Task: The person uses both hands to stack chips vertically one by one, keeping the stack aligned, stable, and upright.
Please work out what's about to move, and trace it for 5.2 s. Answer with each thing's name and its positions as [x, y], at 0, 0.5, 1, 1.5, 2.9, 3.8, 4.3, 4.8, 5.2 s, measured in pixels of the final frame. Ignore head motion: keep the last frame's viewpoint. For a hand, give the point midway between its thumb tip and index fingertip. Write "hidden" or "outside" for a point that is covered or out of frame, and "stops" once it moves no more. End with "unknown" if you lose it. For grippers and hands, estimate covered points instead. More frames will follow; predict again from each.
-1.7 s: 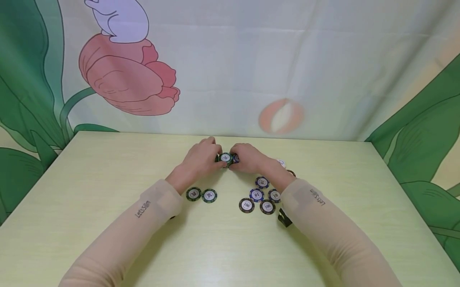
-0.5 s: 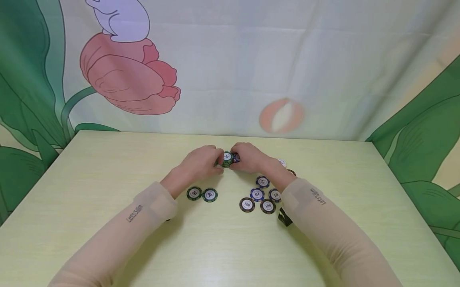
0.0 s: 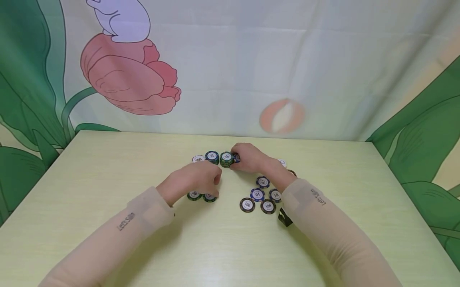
green poker chip: [210, 197] [211, 194] [214, 185] [216, 181] [222, 172] [224, 161] [225, 157] stops
left hand: [212, 186] [208, 188] [211, 181] [211, 179] [215, 171] [217, 160] stops

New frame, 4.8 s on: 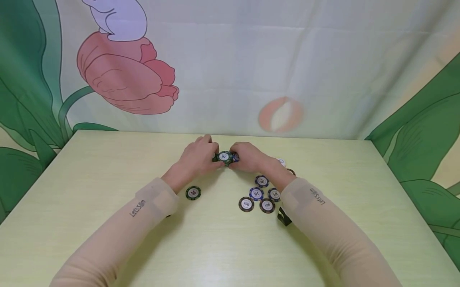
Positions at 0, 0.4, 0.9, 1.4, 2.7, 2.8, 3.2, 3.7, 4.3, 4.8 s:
green poker chip: [193, 192] [193, 192] [193, 192] [193, 192] [193, 192] [193, 192] [193, 191] [197, 187] [200, 187] [208, 181]
left hand: [216, 159] [216, 158] [217, 157] [217, 155] [194, 183] [194, 183] [194, 182] [196, 181] [194, 183] [200, 179]

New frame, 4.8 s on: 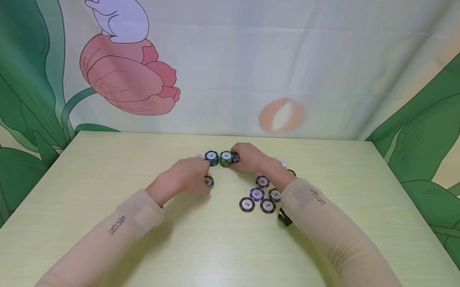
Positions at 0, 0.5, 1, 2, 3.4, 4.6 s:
green poker chip: [208, 182] [214, 172] [221, 161] [224, 158] [226, 155] [226, 154]
left hand: [201, 180] [209, 170] [215, 162] [217, 159] [218, 157] [224, 155]
right hand: [226, 159] [226, 160] [227, 160] [227, 161] [226, 161] [235, 152]

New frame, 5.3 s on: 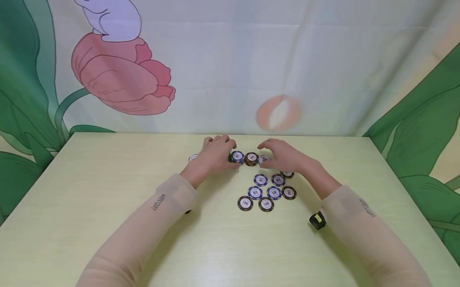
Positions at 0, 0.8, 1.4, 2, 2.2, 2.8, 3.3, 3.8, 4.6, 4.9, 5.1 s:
brown poker chip: [287, 174] [287, 174] [287, 172] [287, 172] [287, 171] [288, 172] [289, 172] [275, 164] [255, 157] stops
left hand: [232, 156] [245, 157] [244, 157] [242, 160] stops
right hand: [251, 155] [273, 166] [278, 171] [277, 171] [277, 171] [278, 172] [279, 171] [266, 164] [248, 159] [247, 157] [247, 155]

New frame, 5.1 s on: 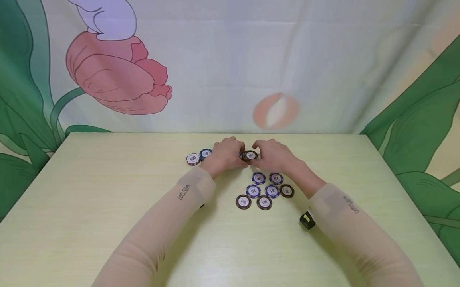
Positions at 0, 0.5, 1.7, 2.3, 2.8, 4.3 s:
brown poker chip: [287, 191] [287, 191] [287, 191] [290, 184] [290, 176] [285, 168]
right hand: [245, 154] [246, 156] [276, 180] [279, 177] [279, 171] [274, 168]

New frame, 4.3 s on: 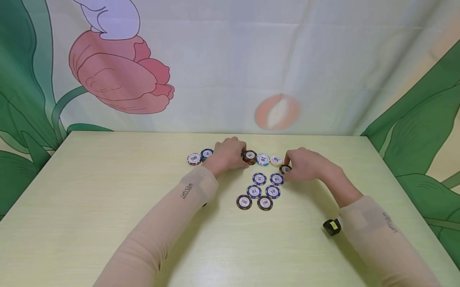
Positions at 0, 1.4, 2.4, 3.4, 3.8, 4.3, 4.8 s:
brown poker chip: [285, 169] [255, 157] [252, 156] stops
right hand: [275, 169] [248, 158] [248, 157] [247, 156] [255, 164] [257, 182] [258, 190]

